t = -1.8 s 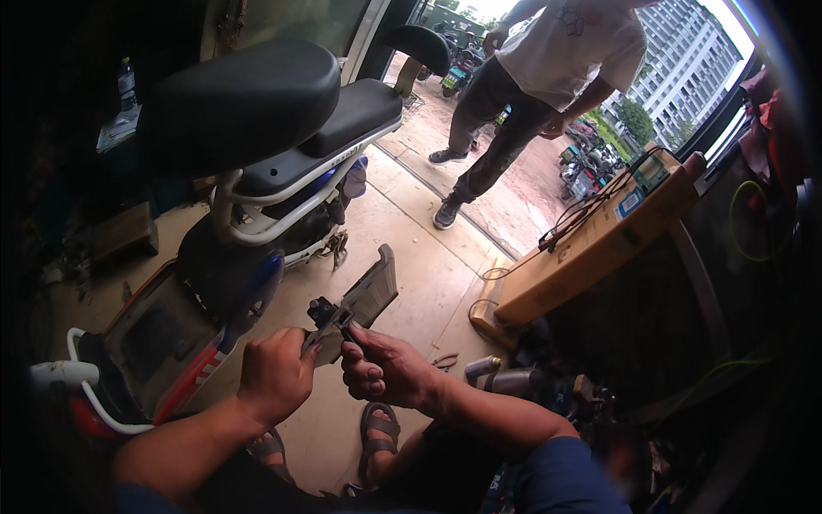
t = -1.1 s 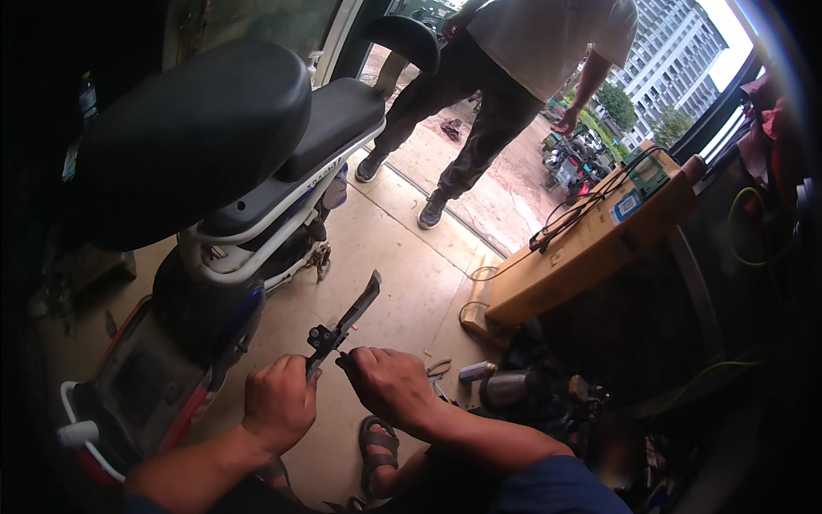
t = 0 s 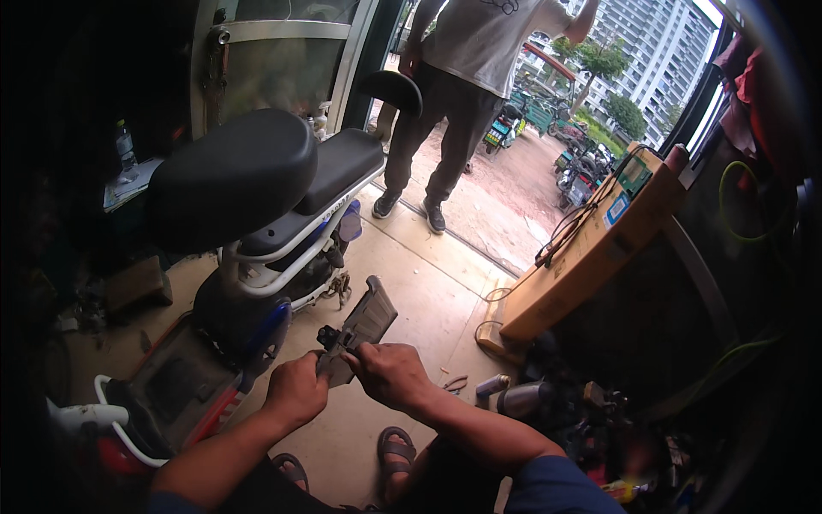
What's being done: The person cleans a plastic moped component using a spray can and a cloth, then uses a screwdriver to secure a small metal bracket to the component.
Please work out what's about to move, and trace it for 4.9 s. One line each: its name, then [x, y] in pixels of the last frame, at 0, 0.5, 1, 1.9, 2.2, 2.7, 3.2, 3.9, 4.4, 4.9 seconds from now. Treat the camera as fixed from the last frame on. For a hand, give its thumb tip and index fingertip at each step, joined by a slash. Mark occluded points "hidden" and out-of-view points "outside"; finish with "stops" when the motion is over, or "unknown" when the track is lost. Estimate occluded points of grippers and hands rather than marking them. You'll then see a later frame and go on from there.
dark plastic moped panel with latch: [356, 332] [345, 381] [344, 419] [341, 417] [343, 417] stops
small black-handled screwdriver: [353, 351] [346, 388] [346, 421] stops
left hand: [326, 374]/[320, 362] [328, 412]/[320, 403] [333, 436]/[324, 432] stops
right hand: [347, 360]/[368, 361] [339, 396]/[358, 391] [346, 422]/[358, 420] [344, 421]/[359, 425] [346, 420]/[360, 426] [348, 418]/[359, 426] [348, 421]/[361, 425] [350, 415]/[359, 426] [346, 422]/[360, 425] [349, 423]/[361, 426]

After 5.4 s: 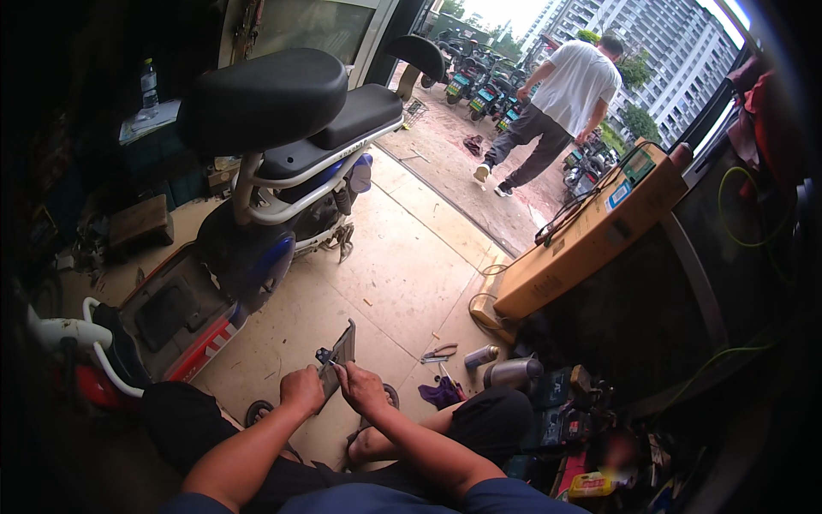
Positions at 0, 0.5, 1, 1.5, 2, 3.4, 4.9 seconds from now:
dark plastic moped panel with latch: [335, 364] [370, 316] [358, 325] [377, 314] [581, 228] [549, 63] [554, 69]
small black-handled screwdriver: [337, 366] [369, 327] [363, 342] [387, 326] [597, 242] [556, 49] [557, 57]
left hand: [322, 383]/[312, 379] [346, 350]/[335, 350] [336, 357]/[329, 353] [357, 344]/[351, 341] [559, 221]/[544, 226] [540, 54]/[531, 54] [541, 61]/[539, 64]
right hand: [336, 368]/[348, 374] [364, 328]/[384, 338] [359, 346]/[371, 349] [386, 327]/[392, 335] [604, 227]/[590, 255] [556, 46]/[563, 56] [557, 55]/[555, 59]

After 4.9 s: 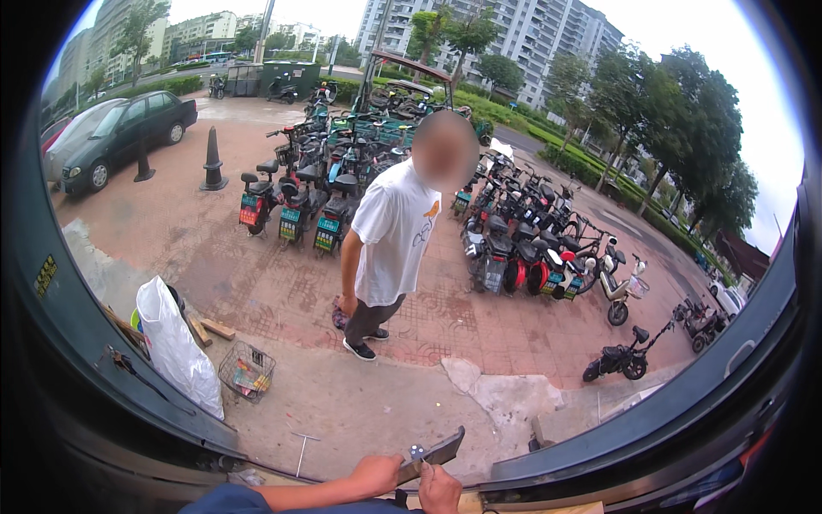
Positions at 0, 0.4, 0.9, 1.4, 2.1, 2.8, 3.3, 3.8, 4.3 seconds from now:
left hand: [398, 471]/[395, 466] [396, 473]/[392, 468] [398, 487]/[392, 475] [400, 488]/[404, 481] [393, 479]/[388, 474] [391, 478]/[386, 472] [392, 471]/[389, 466] [395, 473]/[388, 467] [397, 478]/[392, 474]

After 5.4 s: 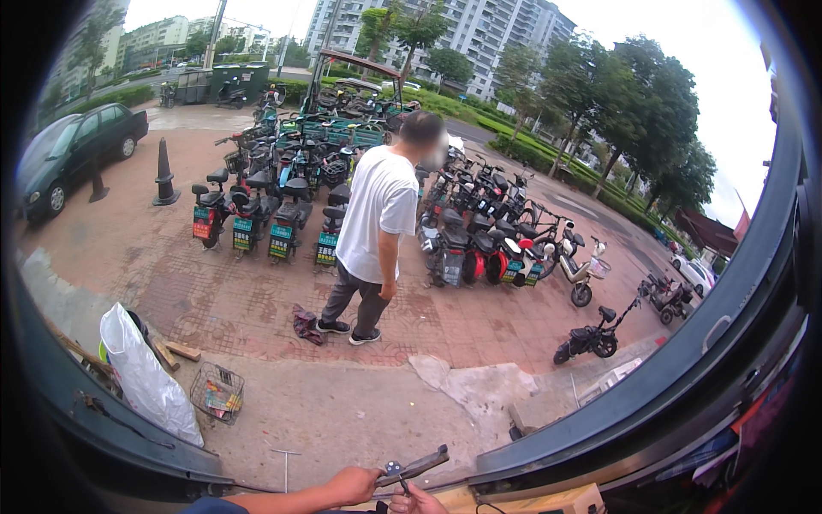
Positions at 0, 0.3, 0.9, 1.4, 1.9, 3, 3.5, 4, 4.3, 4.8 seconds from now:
right hand: [410, 480]/[402, 492] [415, 477]/[408, 488] [412, 483]/[404, 495] [402, 487]/[393, 501] [398, 488]/[406, 493] [397, 478]/[403, 489] [392, 486]/[401, 493] [396, 487]/[405, 490] stops

